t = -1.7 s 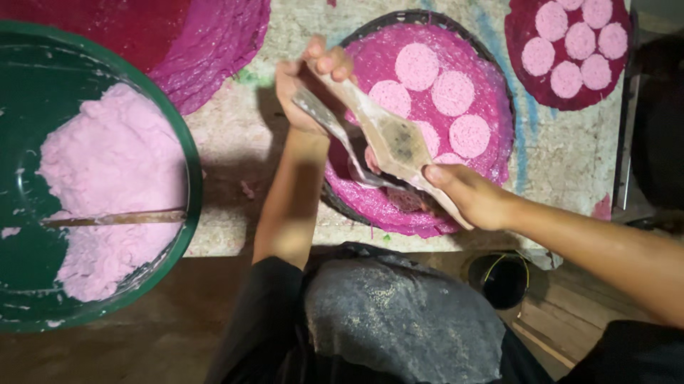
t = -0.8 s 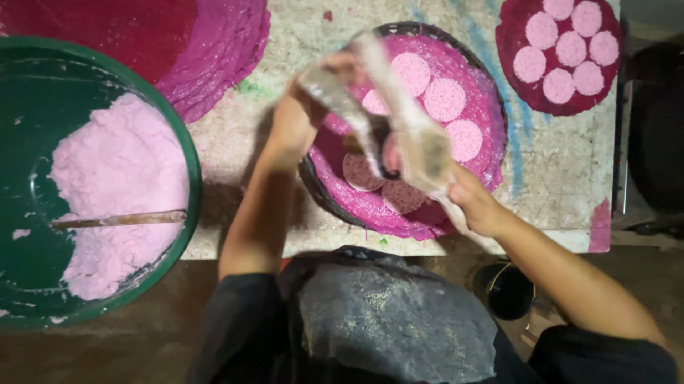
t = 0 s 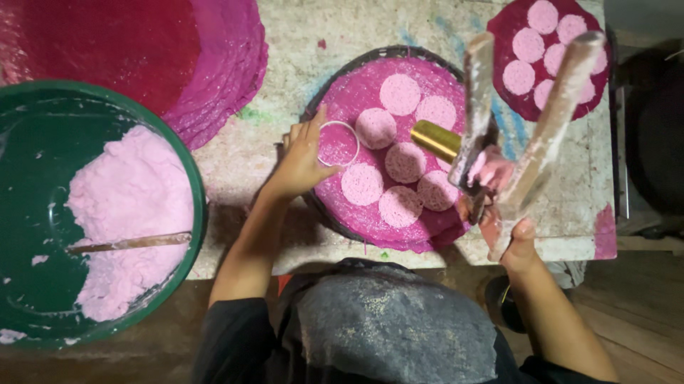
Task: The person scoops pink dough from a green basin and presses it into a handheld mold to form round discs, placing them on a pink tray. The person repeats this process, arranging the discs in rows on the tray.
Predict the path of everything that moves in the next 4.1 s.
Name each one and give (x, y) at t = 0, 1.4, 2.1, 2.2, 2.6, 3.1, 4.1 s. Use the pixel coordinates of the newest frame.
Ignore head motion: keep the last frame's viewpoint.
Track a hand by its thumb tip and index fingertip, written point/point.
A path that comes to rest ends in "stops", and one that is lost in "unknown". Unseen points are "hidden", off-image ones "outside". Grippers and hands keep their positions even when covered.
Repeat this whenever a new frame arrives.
wooden dough press with brass nozzle: (500, 171) (337, 100) (338, 105) (345, 106) (300, 89) (132, 65) (157, 51)
white plastic ring: (338, 144) (332, 140) (332, 140) (332, 140) (332, 140) (239, 247) (238, 210)
left hand: (339, 172)/(318, 107) (209, 43)/(243, 54) (212, 38)/(248, 51) (218, 45)/(253, 55) (131, 103)/(164, 55) (245, 246)/(238, 229) (257, 235)/(207, 175)
right hand: (527, 228)/(493, 182) (369, 106)/(377, 126) (375, 106)/(383, 132) (384, 111)/(392, 137) (338, 104)/(345, 113) (151, 104)/(173, 65) (522, 170)/(528, 158)

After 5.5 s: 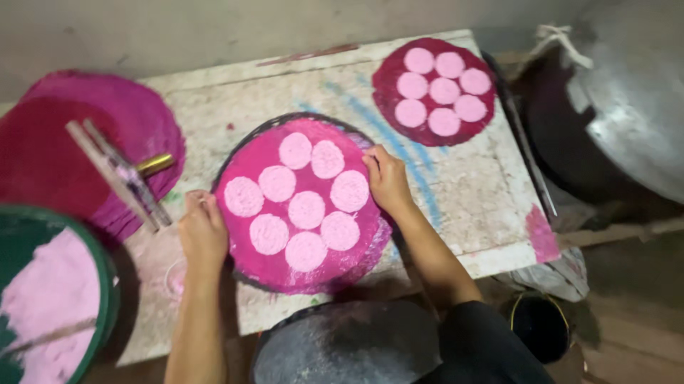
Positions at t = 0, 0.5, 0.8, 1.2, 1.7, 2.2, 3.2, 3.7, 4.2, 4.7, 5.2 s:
wooden dough press with brass nozzle: (124, 176) (124, 176) (124, 176) (124, 176) (124, 176) (105, 170) outside outside outside outside outside
white plastic ring: (184, 279) (184, 279) (184, 279) (184, 279) (184, 279) (210, 273) (225, 261) stops
round pink mat with dough discs: (301, 203) (442, 169) (457, 170) (456, 170) (456, 170) (456, 170) hidden hidden hidden hidden hidden
wooden spatula stick: (48, 337) (48, 337) (48, 337) (48, 337) (48, 337) (48, 337) (48, 337) (48, 337) (48, 337) (48, 337) (35, 345)
left hand: (212, 196)/(207, 195) (391, 103)/(387, 98) (424, 93)/(418, 88) (233, 155)/(225, 143) (174, 288)/(159, 283) (181, 277)/(175, 274) outside outside outside outside outside
right hand: (367, 156)/(368, 156) (542, 151)/(543, 153) (544, 179)/(551, 172) (456, 163)/(461, 150) (144, 212)/(143, 191) (86, 207)/(103, 171) outside outside outside outside (23, 318)/(5, 310)

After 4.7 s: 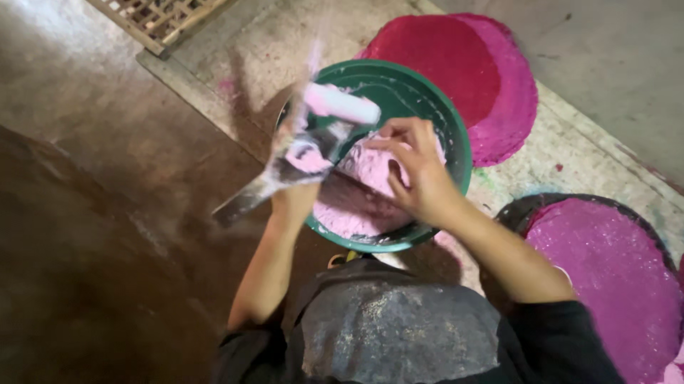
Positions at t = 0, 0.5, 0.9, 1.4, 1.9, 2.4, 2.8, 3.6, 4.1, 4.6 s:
wooden dough press with brass nozzle: (305, 144) (300, 146) (305, 142) (322, 154) (341, 182) (312, 127) (313, 136) (331, 169) (303, 142) (300, 120)
wooden spatula stick: (363, 190) (372, 195) (381, 199) (393, 206) (389, 199) (363, 204) (365, 184) (361, 185) (364, 155) (354, 168)
left hand: (325, 150)/(307, 128) (315, 142)/(285, 117) (315, 141)/(290, 115) (335, 155)/(318, 118) (370, 196)/(360, 153) (332, 142)/(316, 111) (328, 143)/(312, 110) (344, 185)/(337, 145) (319, 155)/(305, 120) (309, 138)/(299, 117)
right hand: (397, 176)/(376, 150) (394, 175)/(387, 156) (379, 215)/(363, 203) (455, 221)/(437, 211) (427, 219)/(415, 204) (396, 228)/(385, 205) (398, 209)/(387, 188) (396, 203)/(386, 187) (395, 182)/(391, 163) (376, 197)/(371, 188)

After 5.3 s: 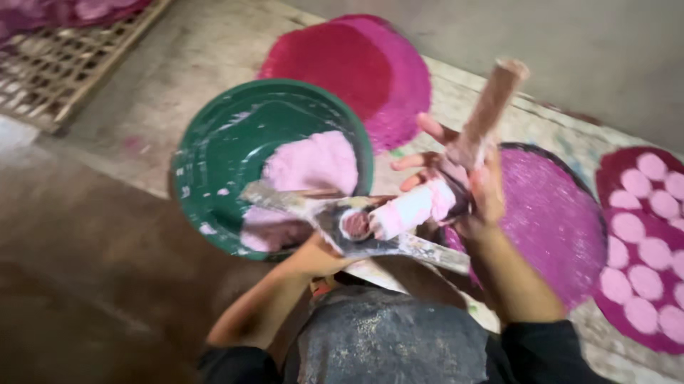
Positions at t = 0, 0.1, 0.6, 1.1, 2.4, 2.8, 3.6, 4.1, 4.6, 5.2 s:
wooden dough press with brass nozzle: (390, 219) (421, 229) (601, 254) (665, 246) (535, 197) (550, 205) (544, 205) (536, 197) (644, 219) outside
white plastic ring: hidden hidden hidden (499, 236) (520, 219) (520, 219) (520, 219) (520, 219) (506, 225) (499, 185)
left hand: (378, 250)/(380, 216) (407, 254)/(404, 228) (569, 268)/(573, 240) (483, 222)/(480, 217) (453, 144)/(466, 142) (470, 151)/(485, 149) (476, 151)/(489, 149) (477, 136)/(492, 135) (490, 252)/(506, 197) (465, 174)/(466, 149)
right hand: (485, 177)/(446, 121) (508, 227)/(483, 176) (678, 306)/(647, 227) outside/(633, 264) (581, 210)/(552, 249) (589, 215)/(581, 255) (583, 214)/(576, 252) (571, 213)/(551, 231) outside/(623, 236) outside/(655, 281)

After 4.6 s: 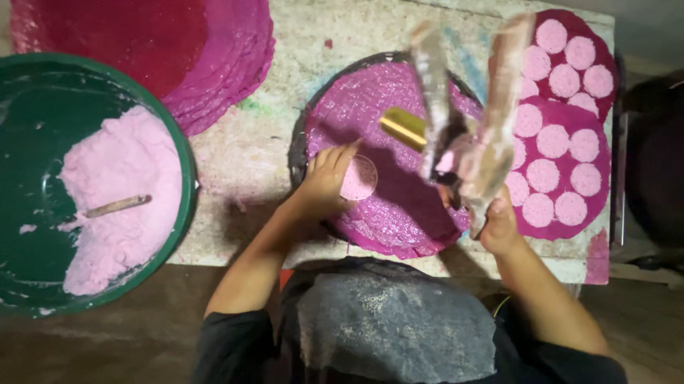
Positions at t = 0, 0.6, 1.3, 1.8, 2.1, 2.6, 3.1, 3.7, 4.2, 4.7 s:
wooden dough press with brass nozzle: (465, 149) (519, 188) (492, 176) (384, 159) (355, 147) (362, 131) (364, 145) (361, 126) (388, 120) (472, 136)
white plastic ring: (356, 177) (354, 123) (348, 161) stops
left hand: (352, 206)/(354, 142) (311, 122)/(306, 90) (339, 188)/(342, 182) (266, 88)/(301, 97) (231, 98)/(264, 108) (254, 76)/(282, 92) (268, 90)/(291, 105) (260, 71)/(287, 85) (340, 165)/(341, 127) (355, 178)/(368, 169)
right hand: (503, 203)/(453, 170) (541, 242)/(496, 204) (517, 233)/(469, 196) (421, 161)/(421, 199) (382, 148)/(397, 181) (388, 137)/(399, 148) (397, 140)/(412, 173) (394, 129)/(403, 144) (419, 135)/(412, 155) (493, 170)/(456, 171)

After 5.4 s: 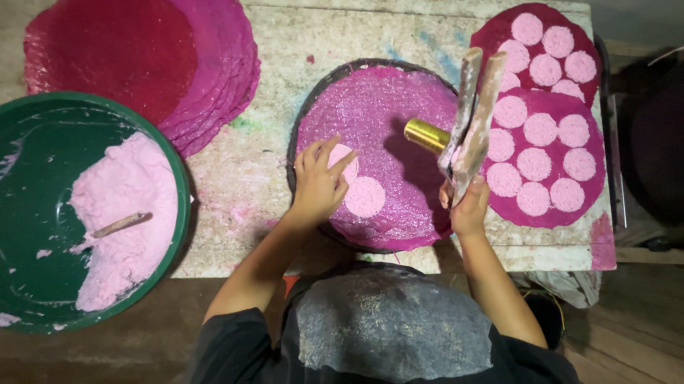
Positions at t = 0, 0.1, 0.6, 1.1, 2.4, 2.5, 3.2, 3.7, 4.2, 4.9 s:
wooden dough press with brass nozzle: (464, 144) (464, 144) (469, 148) (473, 135) (96, 265) (95, 257) outside outside outside outside
white plastic ring: (339, 163) (338, 164) (339, 166) (342, 107) (342, 107) (342, 107) (342, 107) (342, 107) (342, 107) hidden
wooden spatula stick: (121, 225) (121, 225) (121, 225) (121, 225) (121, 225) (121, 225) (121, 225) (127, 226) (133, 228) (89, 187)
left hand: (342, 180)/(356, 155) (343, 182)/(357, 158) (344, 191)/(330, 136) (375, 153)/(361, 66) (111, 291)/(128, 281) (111, 283)/(126, 277) (10, 281)/(8, 273) outside outside (15, 258)/outside
right hand: (483, 179)/(447, 180) (485, 181)/(448, 179) (487, 181)/(448, 181) (473, 186)/(450, 181) (19, 227)/outside (15, 253)/outside (54, 230)/(34, 216) (70, 202)/(82, 195) (82, 263)/(91, 248) outside

